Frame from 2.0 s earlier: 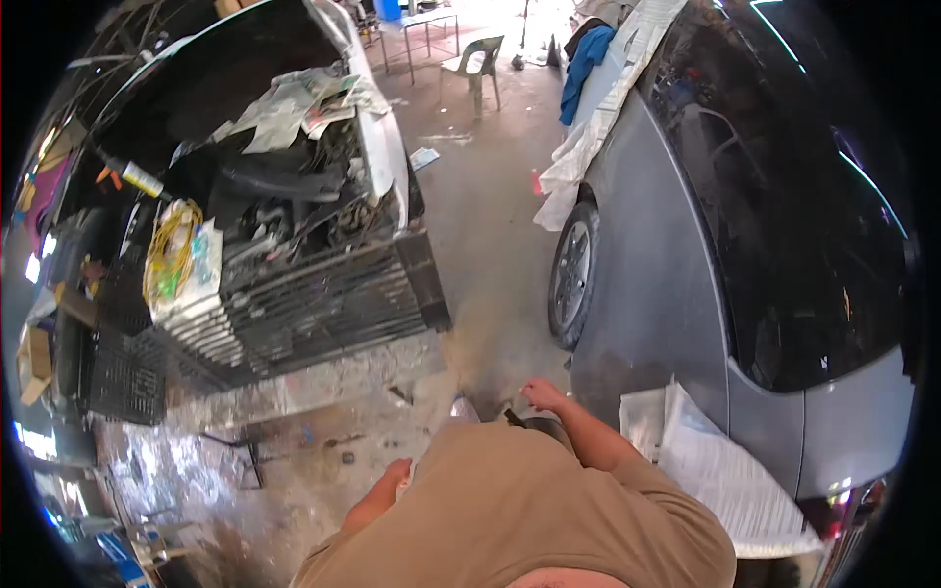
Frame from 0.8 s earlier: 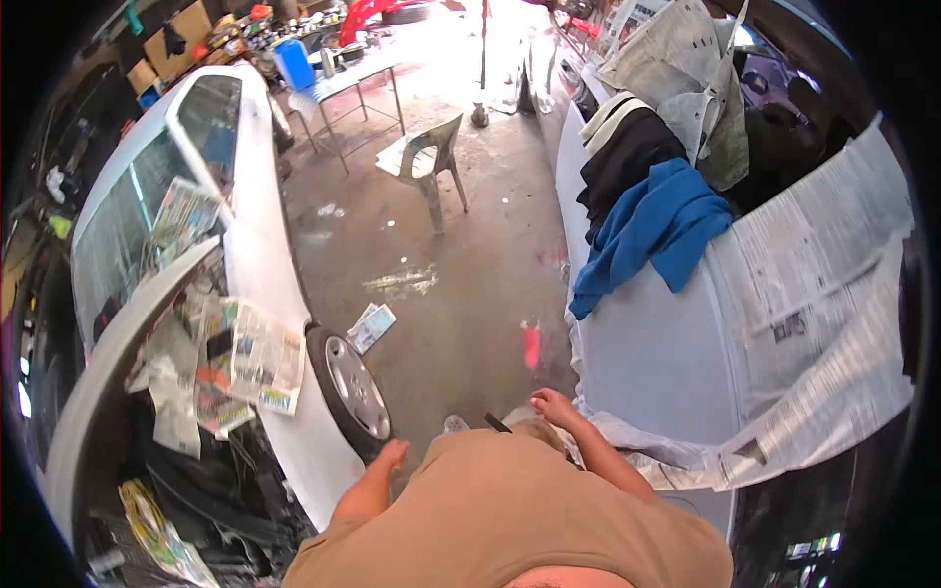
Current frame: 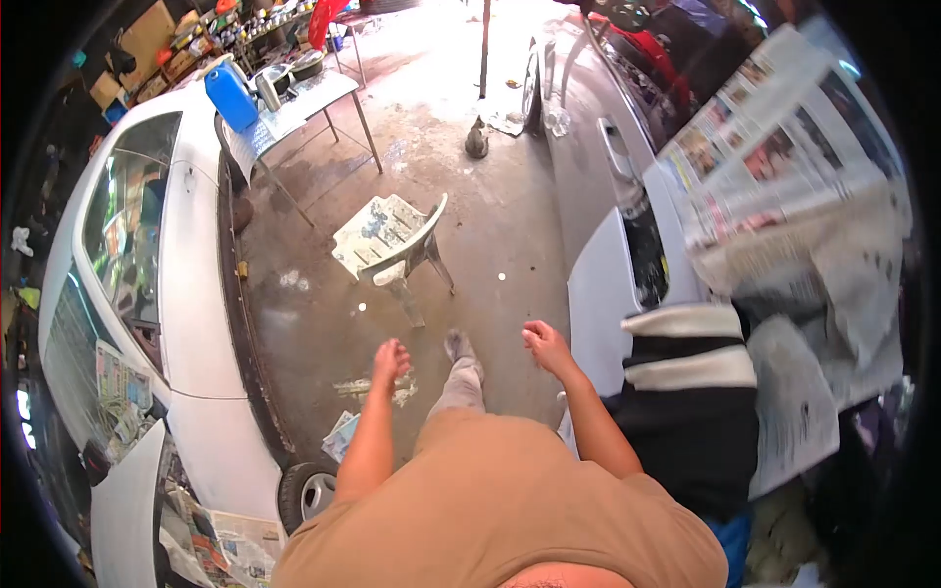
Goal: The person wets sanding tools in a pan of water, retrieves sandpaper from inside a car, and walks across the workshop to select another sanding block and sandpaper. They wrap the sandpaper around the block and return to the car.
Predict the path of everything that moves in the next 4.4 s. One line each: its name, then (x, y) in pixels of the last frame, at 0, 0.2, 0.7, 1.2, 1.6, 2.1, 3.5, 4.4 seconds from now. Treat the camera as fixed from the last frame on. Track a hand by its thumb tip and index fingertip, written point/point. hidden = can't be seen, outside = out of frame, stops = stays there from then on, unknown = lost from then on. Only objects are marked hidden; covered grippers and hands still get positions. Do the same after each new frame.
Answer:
white plastic chair: (393, 247) (393, 247) (370, 263) (362, 376) (362, 376) hidden hidden hidden
left hand: (394, 340)/(400, 344) (374, 272)/(384, 279) (325, 278)/(329, 282) (416, 169)/(415, 175) (383, 108)/(382, 115) (362, 52)/(361, 58) (273, 48)/(272, 54) (270, 43)/(270, 46)
right hand: (526, 334)/(525, 332) (520, 278)/(523, 277) (543, 225)/(547, 231) (485, 92)/(488, 94) (453, 69)/(456, 72) (434, 52)/(433, 54) (284, 36)/(286, 39) (289, 26)/(289, 28)

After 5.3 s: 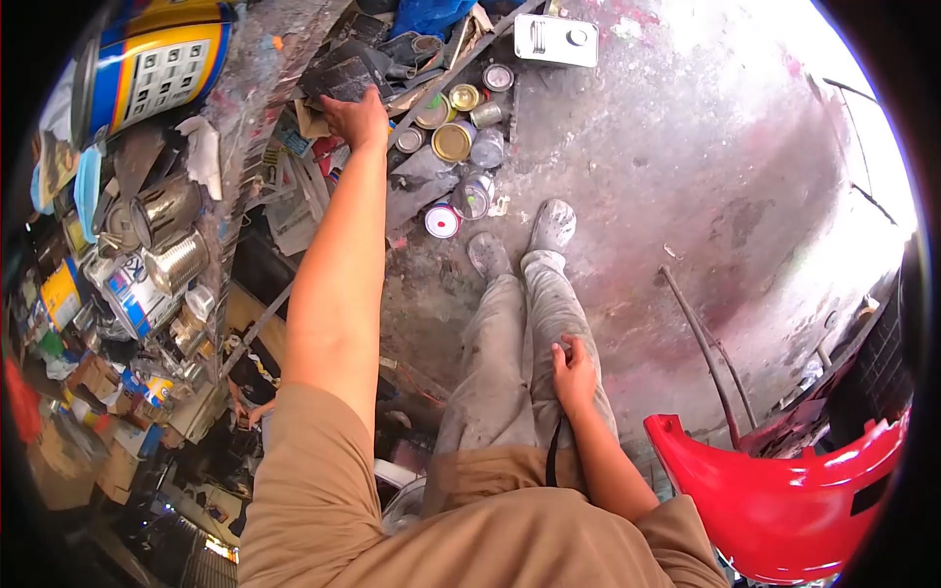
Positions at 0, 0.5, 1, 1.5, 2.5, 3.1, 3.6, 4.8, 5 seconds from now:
dark sandpaper sheet: (341, 73) (351, 71) (372, 27) (351, 79) (523, 203) (565, 312) stops
yellowish sanding block with dark sandpaper: hidden hidden hidden hidden (337, 95) (337, 95) (337, 95) (370, 78) (339, 75)
left hand: (375, 87)/(320, 97) (368, 82)/(318, 104) (357, 28)/(343, 38) (339, 88)/(325, 92) (495, 205)/(491, 202) (510, 262)/(506, 253) (348, 96)/(341, 103) (361, 105)/(366, 93) (310, 90)/(306, 77)
right hand: (557, 348)/(567, 340) (551, 340)/(560, 335) (548, 343)/(555, 338) (545, 345)/(553, 338) (569, 336)/(571, 325) stops

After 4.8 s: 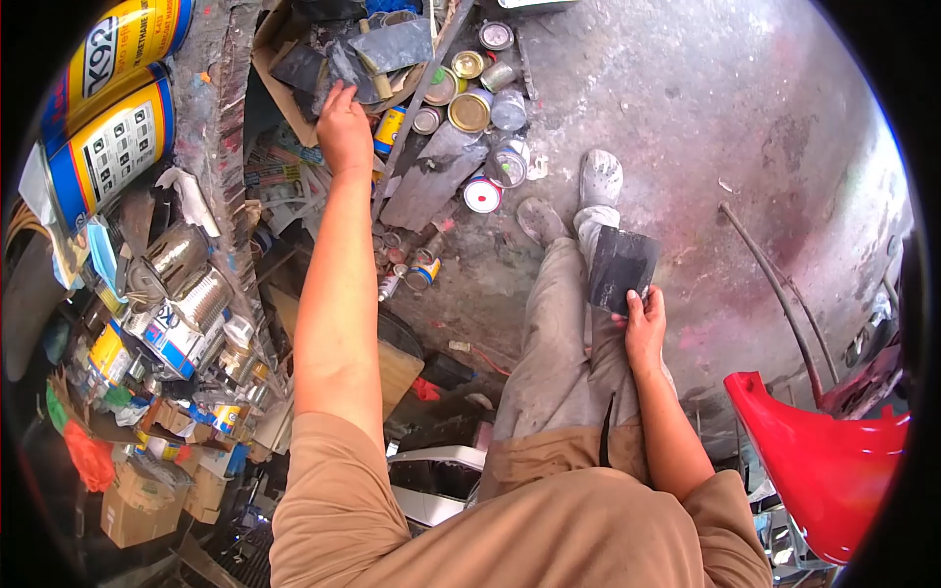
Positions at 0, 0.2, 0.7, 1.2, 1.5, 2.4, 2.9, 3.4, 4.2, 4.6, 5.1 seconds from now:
dark sandpaper sheet: (622, 269) (621, 269) (619, 268) (634, 286) (626, 364) (650, 562) (707, 564) (774, 547) (835, 513) (848, 502) (841, 498)
yellowish sanding block with dark sandpaper: (344, 71) (310, 78) (331, 112) (497, 260) (561, 476) (645, 567) (701, 571) (775, 550) (833, 511) (852, 497) (844, 491)
left hand: (346, 99)/(347, 86) (285, 102)/(278, 91) (297, 109)/(299, 126) (447, 240)/(455, 248) (554, 453)/(554, 431) (664, 562)/(670, 547) (712, 570)/(714, 561) (783, 545)/(786, 540) (831, 514)/(835, 502) (851, 498)/(851, 492) (844, 490)/(844, 484)
right hand: (634, 291)/(635, 286) (633, 290)/(634, 285) (632, 289)/(632, 283) (639, 306)/(634, 294) (620, 405)/(611, 392) (650, 565)/(662, 556) (704, 568)/(711, 560) (772, 548)/(777, 542) (832, 511)/(831, 510) (848, 498)/(850, 494) (843, 493)/(843, 490)

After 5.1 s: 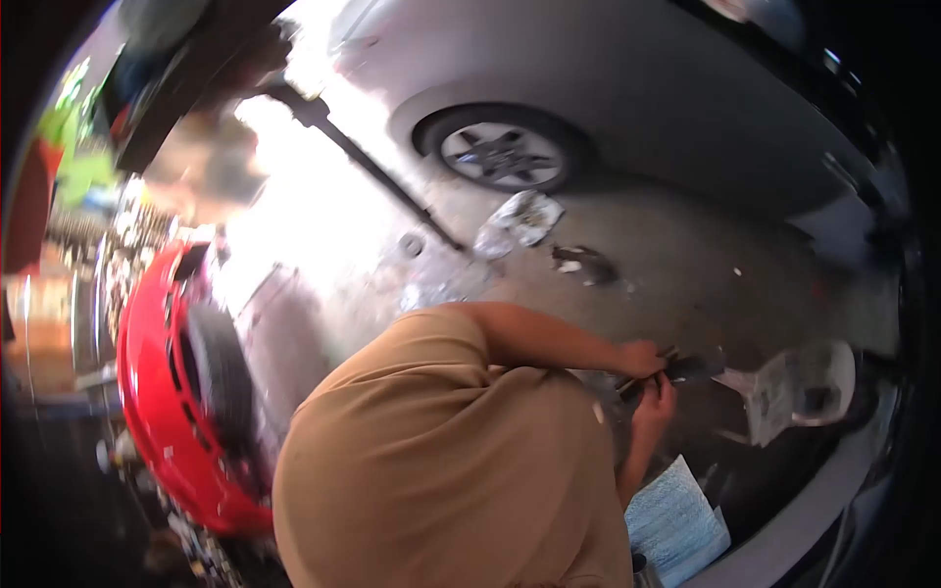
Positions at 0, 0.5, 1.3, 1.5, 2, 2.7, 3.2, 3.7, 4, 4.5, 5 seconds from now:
dark sandpaper sheet: (697, 365) (800, 406) (882, 310) (887, 326) hidden hidden hidden hidden hidden hidden hidden
yellowish sanding block with dark sandpaper: (647, 373) (775, 347) (876, 293) (883, 309) (904, 321) hidden hidden hidden hidden hidden hidden
left hand: (660, 366)/(652, 364) (777, 338)/(773, 341) (879, 284)/(877, 289) (886, 302)/(884, 306) (905, 314)/(903, 316) unknown
right hand: (651, 381)/(658, 372) (786, 407)/(784, 403) (878, 305)/(875, 307) (883, 321)/(881, 323) unknown

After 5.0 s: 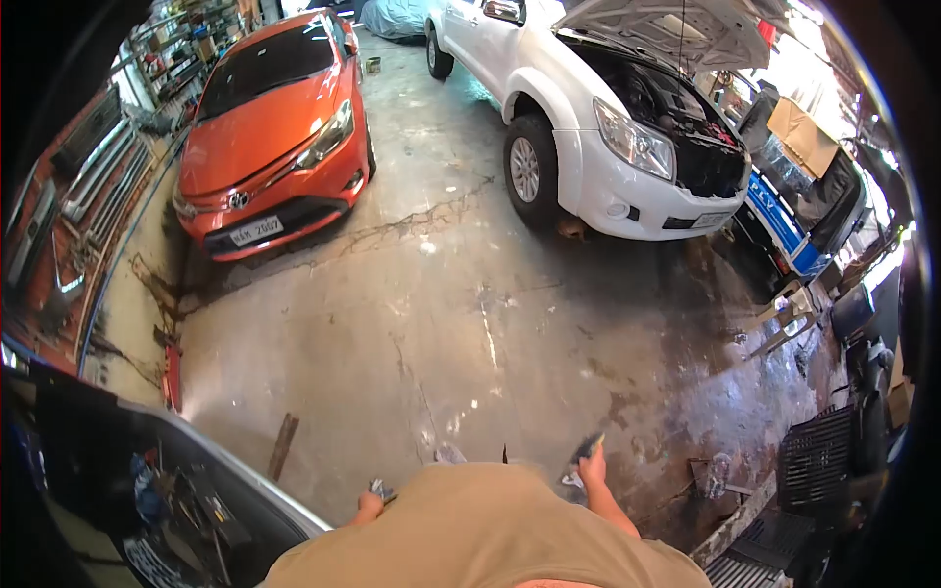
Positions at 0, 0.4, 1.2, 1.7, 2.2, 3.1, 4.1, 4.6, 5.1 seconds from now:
dark sandpaper sheet: (587, 447) (553, 305) (502, 156) (469, 98) (449, 67) (435, 46) (406, 31) (396, 27) (369, 16)
yellowish sanding block with dark sandpaper: (381, 491) (390, 278) (386, 192) (398, 123) (394, 107) (392, 68) (381, 50) (375, 47) (366, 44)
left hand: (375, 492)/(374, 494) (387, 279)/(384, 284) (388, 192)/(386, 196) (397, 124)/(395, 127) (393, 104)/(392, 108) (393, 67)/(392, 70) (380, 49)/(379, 52) (375, 46)/(375, 48) (367, 42)/(366, 45)
right hand: (584, 460)/(597, 442) (578, 397)/(581, 398) (509, 165)/(510, 165) (488, 135)/(490, 137) (451, 72)/(453, 74) (434, 49)/(436, 51) (422, 44)/(424, 46) (399, 28)/(399, 28) (373, 16)/(373, 16)

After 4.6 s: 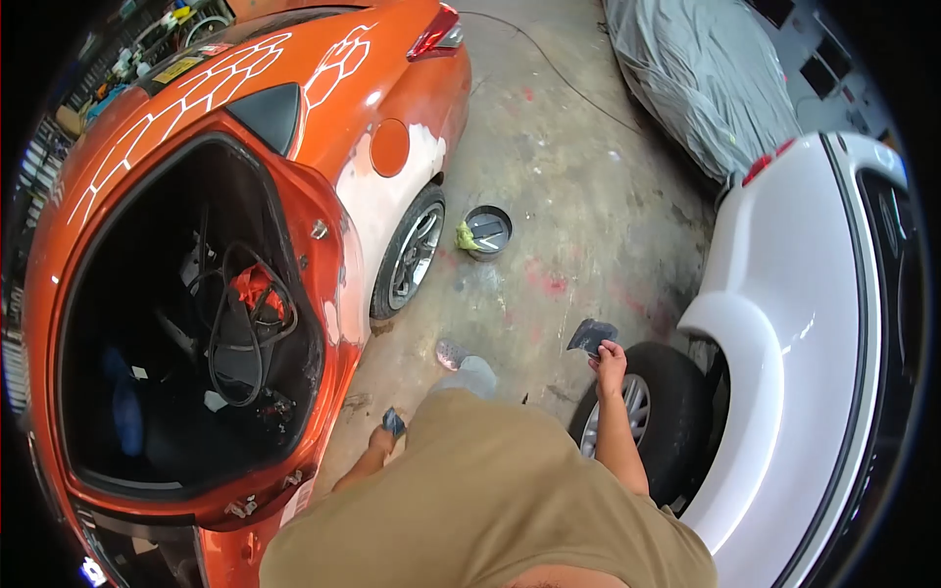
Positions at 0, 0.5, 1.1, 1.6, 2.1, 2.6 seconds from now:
dark sandpaper sheet: (591, 337) (531, 78) outside hidden hidden hidden
yellowish sanding block with dark sandpaper: (393, 423) (391, 328) (468, 344) (442, 327) (461, 349) (450, 328)
left hand: (392, 428)/(389, 425) (390, 334)/(387, 334) (478, 342)/(478, 351) (450, 328)/(448, 337) (465, 351)/(465, 360) (457, 331)/(458, 338)
right hand: (602, 346)/(602, 340) (551, 91)/(556, 87) (374, 1)/(371, 5) (380, 149)/(387, 152) (376, 142)/(387, 149) (375, 138)/(383, 144)

